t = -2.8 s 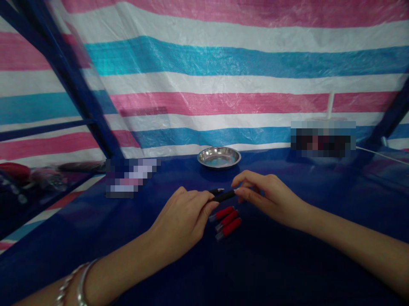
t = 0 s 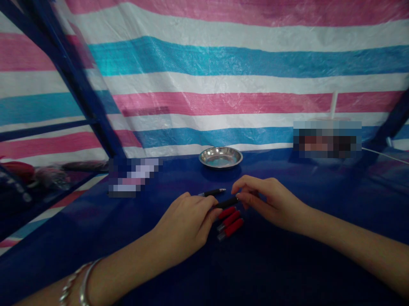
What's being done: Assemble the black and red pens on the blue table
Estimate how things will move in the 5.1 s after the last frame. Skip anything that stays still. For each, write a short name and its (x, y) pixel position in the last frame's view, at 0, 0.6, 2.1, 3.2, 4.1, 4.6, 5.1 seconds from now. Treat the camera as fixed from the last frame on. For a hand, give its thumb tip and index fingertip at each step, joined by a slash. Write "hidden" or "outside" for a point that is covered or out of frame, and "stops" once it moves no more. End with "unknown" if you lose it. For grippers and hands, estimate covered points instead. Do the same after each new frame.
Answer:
black pen barrel: (226, 204) (225, 209) (224, 212) (226, 204) (226, 202) (226, 205) (227, 214)
right hand: (240, 196)/(234, 197) (238, 203)/(235, 202) (240, 212)/(231, 212) (236, 210)/(230, 211) (238, 207)/(237, 209) (235, 209)/(235, 213) (234, 221)/(234, 221)

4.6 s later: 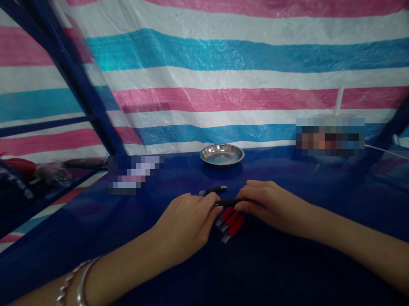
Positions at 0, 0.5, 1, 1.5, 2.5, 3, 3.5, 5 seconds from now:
black pen barrel: (227, 203) (228, 211) (228, 207) (227, 201) (222, 200) (220, 202) (220, 206) (225, 209)
left hand: (218, 207)/(217, 209) (220, 214)/(217, 219) (220, 211)/(216, 217) (219, 207)/(217, 208) (217, 207)/(214, 209) (216, 209)/(210, 212) (215, 211)/(209, 213) (216, 217)/(214, 219)
right hand: (236, 207)/(236, 211) (236, 219)/(235, 219) (237, 210)/(237, 211) (239, 203)/(238, 204) (240, 203)/(243, 200) (239, 202)/(243, 201) (240, 204)/(244, 203) (243, 214)/(241, 214)

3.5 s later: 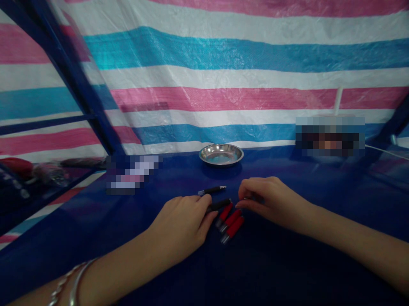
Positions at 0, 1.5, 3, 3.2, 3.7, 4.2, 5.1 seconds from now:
red pen barrel: (233, 229) (233, 229) (251, 243) (256, 248) (273, 263) (318, 288) hidden
small metal pen tip: hidden hidden (260, 225) (266, 229) (283, 239) (297, 241) (285, 234)
left hand: (214, 211)/(208, 213) (215, 217)/(213, 219) (216, 217)/(214, 219) (216, 217)/(215, 217) (217, 218)/(215, 217) (214, 207)/(213, 209) (219, 209)/(217, 209)
right hand: (239, 204)/(243, 203) (242, 214)/(240, 215) (241, 211)/(243, 215) (241, 211)/(244, 216) (241, 212)/(243, 217) (238, 209)/(239, 212) (236, 201)/(241, 211)

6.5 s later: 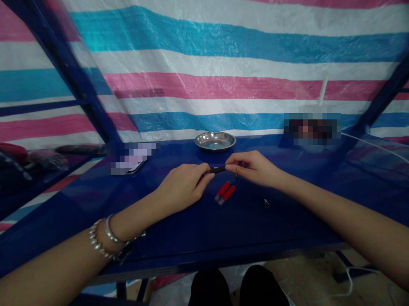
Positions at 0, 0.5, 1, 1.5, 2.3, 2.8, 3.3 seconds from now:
right hand: (227, 169)/(226, 170) (230, 166)/(233, 170) (232, 162)/(235, 167) stops

